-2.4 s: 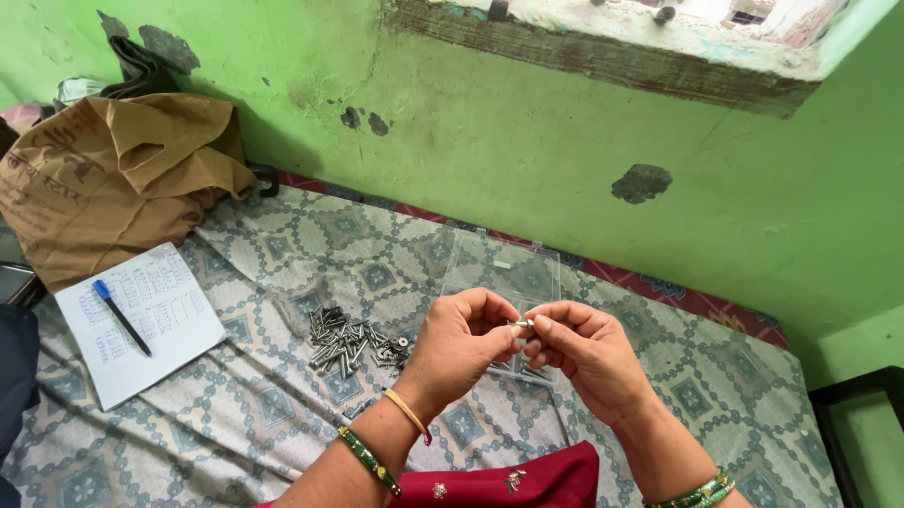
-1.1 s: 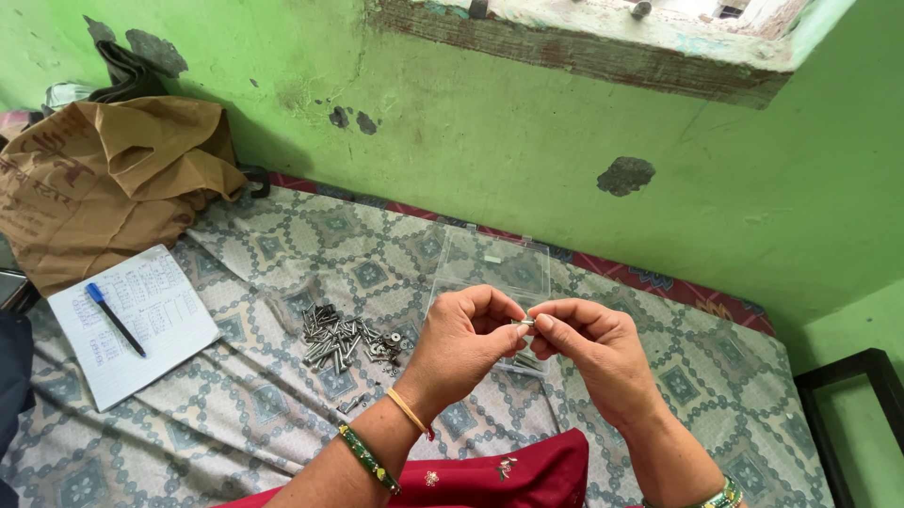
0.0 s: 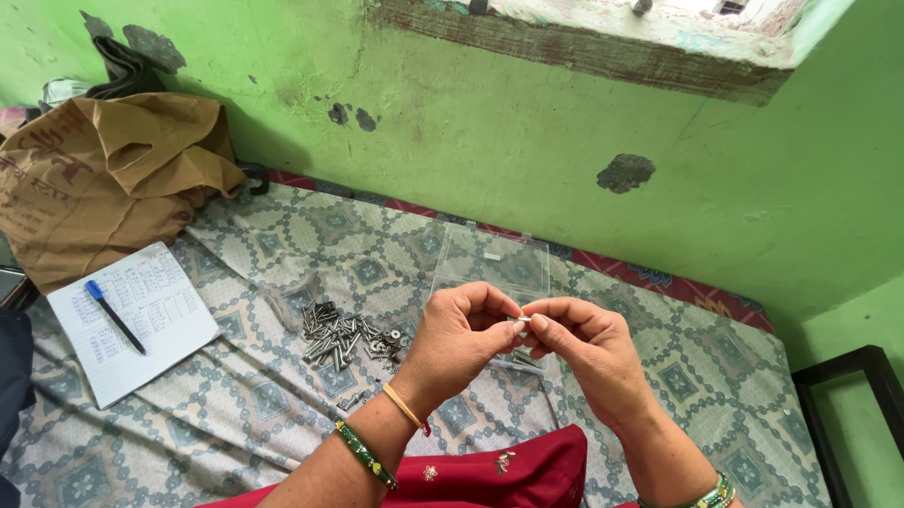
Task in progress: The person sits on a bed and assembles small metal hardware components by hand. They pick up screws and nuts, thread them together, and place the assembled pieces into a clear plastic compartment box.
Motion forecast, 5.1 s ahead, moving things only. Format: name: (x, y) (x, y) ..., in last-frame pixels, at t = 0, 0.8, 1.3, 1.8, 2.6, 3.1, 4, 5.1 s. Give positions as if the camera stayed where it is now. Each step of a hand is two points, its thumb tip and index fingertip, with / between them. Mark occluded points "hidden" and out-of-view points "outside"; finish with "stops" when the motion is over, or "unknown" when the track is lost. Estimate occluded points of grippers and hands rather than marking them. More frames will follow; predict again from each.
silver screw with nut: (521, 320) (534, 318) (538, 318) (566, 343) (570, 367) (574, 366) (577, 356) (572, 356)
left hand: (519, 322)/(521, 319) (515, 319)/(514, 318) (532, 324)/(533, 313) (545, 352)/(557, 340) (571, 371)/(568, 368) (568, 370)/(567, 364) (562, 362)/(561, 358) (558, 359)/(558, 353)
right hand: (541, 322)/(526, 313) (535, 325)/(530, 310) (560, 319)/(549, 309) (582, 346)/(573, 335) (589, 378)/(582, 368) (592, 376)/(594, 368) (583, 368)/(580, 338) (584, 367)/(578, 346)

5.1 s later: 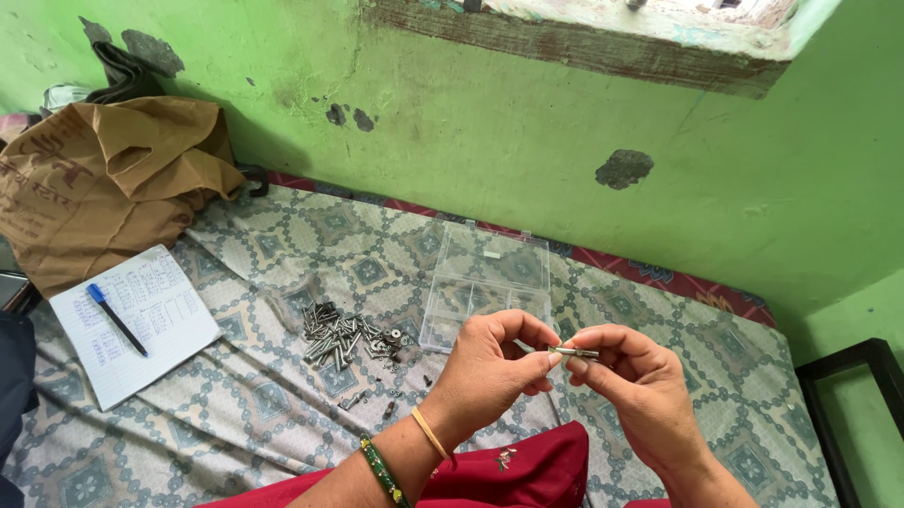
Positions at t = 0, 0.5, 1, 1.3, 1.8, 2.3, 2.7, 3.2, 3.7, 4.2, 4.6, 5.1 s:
left hand: (557, 355)/(557, 349) (559, 353)/(558, 348) (552, 341)/(553, 349) (544, 334)/(556, 341) (562, 362)/(571, 354) (573, 371)/(578, 361) (556, 357)/(563, 343) (548, 337)/(555, 324) (542, 331)/(543, 342) (548, 333)/(542, 365) (549, 344)/(552, 347) (547, 341)/(551, 338)
right hand: (584, 362)/(578, 342) (587, 356)/(574, 346) (582, 367)/(579, 343) (580, 366)/(581, 341) (579, 367)/(579, 342) (575, 370)/(573, 337) (573, 369)/(565, 341) (577, 366)/(558, 347) (591, 352)/(562, 348) (589, 356)/(569, 345) (584, 362)/(578, 344) (593, 360)/(585, 328)

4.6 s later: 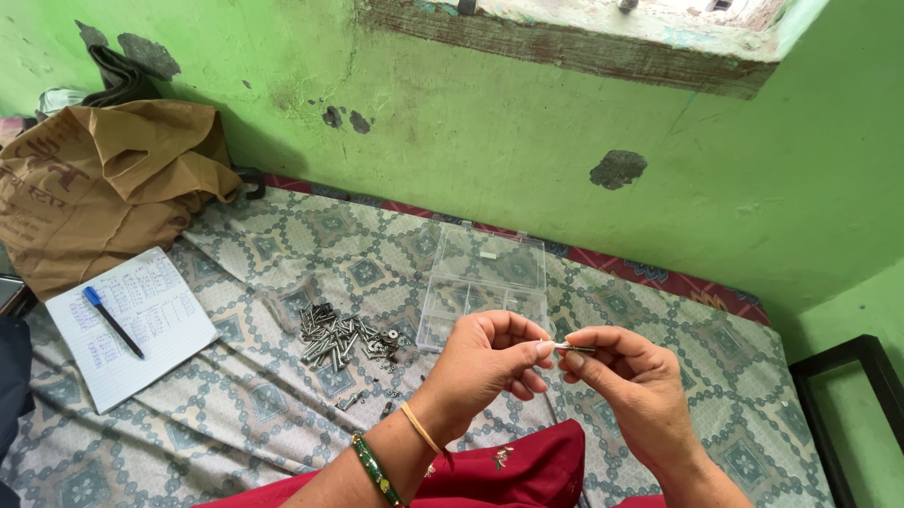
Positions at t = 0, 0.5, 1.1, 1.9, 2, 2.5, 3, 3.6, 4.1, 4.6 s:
left hand: (543, 342)/(547, 345) (541, 339)/(545, 335) (555, 351)/(561, 345) stops
right hand: (578, 359)/(573, 342) (587, 357)/(579, 326) (599, 344)/(572, 359) (625, 336)/(580, 344) (591, 356)/(577, 339) (611, 340)/(576, 348) (597, 343)/(568, 361) (591, 350)/(571, 353) (582, 356)/(567, 343) (594, 340)/(565, 355)

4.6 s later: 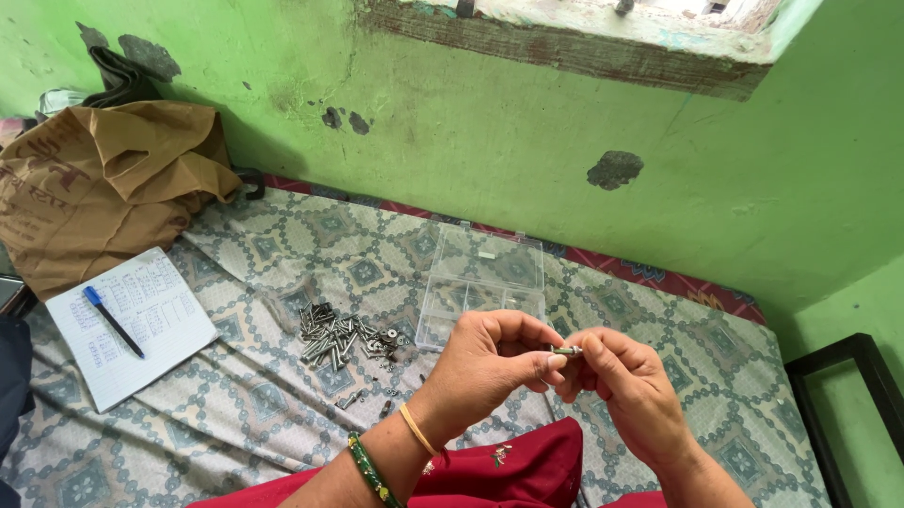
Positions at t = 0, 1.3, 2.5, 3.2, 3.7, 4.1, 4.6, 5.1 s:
left hand: (557, 357)/(564, 347) (555, 352)/(560, 342) (554, 353)/(557, 334) (569, 360)/(559, 357) (571, 366)/(553, 365) (574, 366)/(555, 367) (578, 370)/(556, 369) (579, 370)/(557, 369)
right hand: (593, 340)/(563, 355) (598, 344)/(565, 342) (568, 359)/(552, 352) (566, 364)/(548, 361) (563, 368)/(548, 369) stops

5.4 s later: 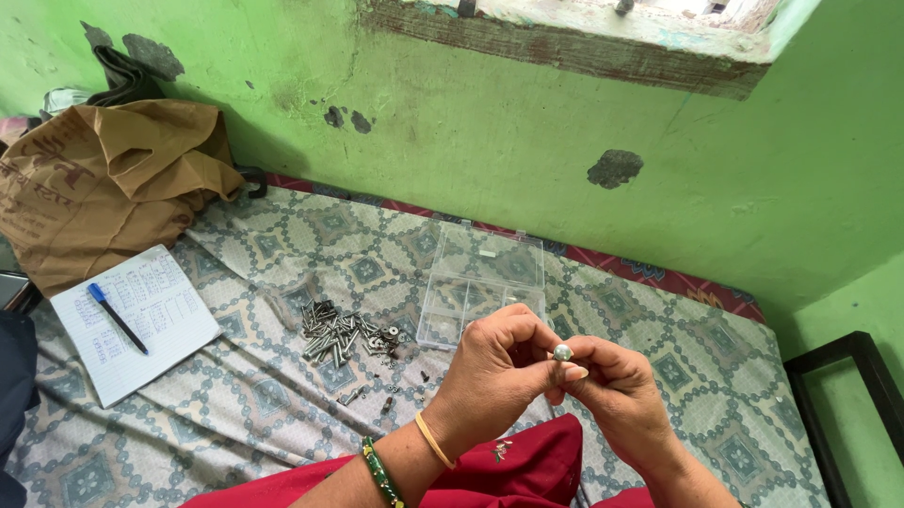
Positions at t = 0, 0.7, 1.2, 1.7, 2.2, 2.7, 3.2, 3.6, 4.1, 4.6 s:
silver screw with nut: (562, 353) (561, 351) (560, 332) (555, 333) (513, 318) (484, 326) (486, 336) (484, 333) hidden hidden
left hand: (579, 367)/(558, 368) (578, 365)/(559, 366) (555, 343)/(550, 324) (540, 330)/(545, 323) (445, 290)/(449, 288) (333, 311)/(332, 315) (312, 349)/(313, 346) (348, 356)/(335, 347) (346, 366)/(340, 357) (395, 316)/(390, 320)
right hand: (564, 370)/(553, 364) (562, 370)/(551, 358) (577, 352)/(569, 339) (573, 353)/(565, 333) (519, 333)/(512, 322) (489, 332)/(491, 324) (492, 342)/(493, 335) (489, 337)/(490, 326) (491, 333)/(491, 322) (494, 351)/(494, 339)

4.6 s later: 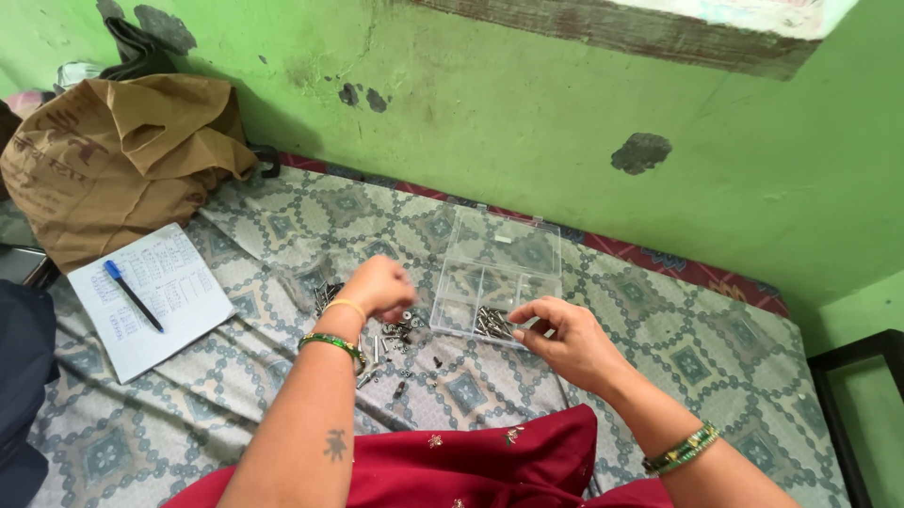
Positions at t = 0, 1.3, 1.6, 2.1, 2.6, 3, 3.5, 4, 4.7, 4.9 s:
silver round-head screw: hidden (570, 330) (575, 329) (577, 336) (578, 339) (580, 342) (581, 342) (584, 346) (575, 318) (576, 316)
left hand: (413, 297)/(408, 301) (572, 338)/(568, 332) (576, 341)/(572, 335) (582, 351)/(576, 341) (587, 358)/(589, 344) (589, 357)/(591, 345) (594, 361)/(594, 345) (596, 367)/(596, 348) (562, 323)/(572, 309) (560, 324)/(571, 312)
right hand: (516, 335)/(515, 323) (564, 342)/(552, 330) (567, 343)/(558, 331) (563, 348)/(562, 336) (562, 354)/(567, 334) (563, 354)/(567, 333) (563, 353)/(567, 333) (564, 357)/(567, 334) (594, 335)/(597, 320) (601, 330)/(602, 312)

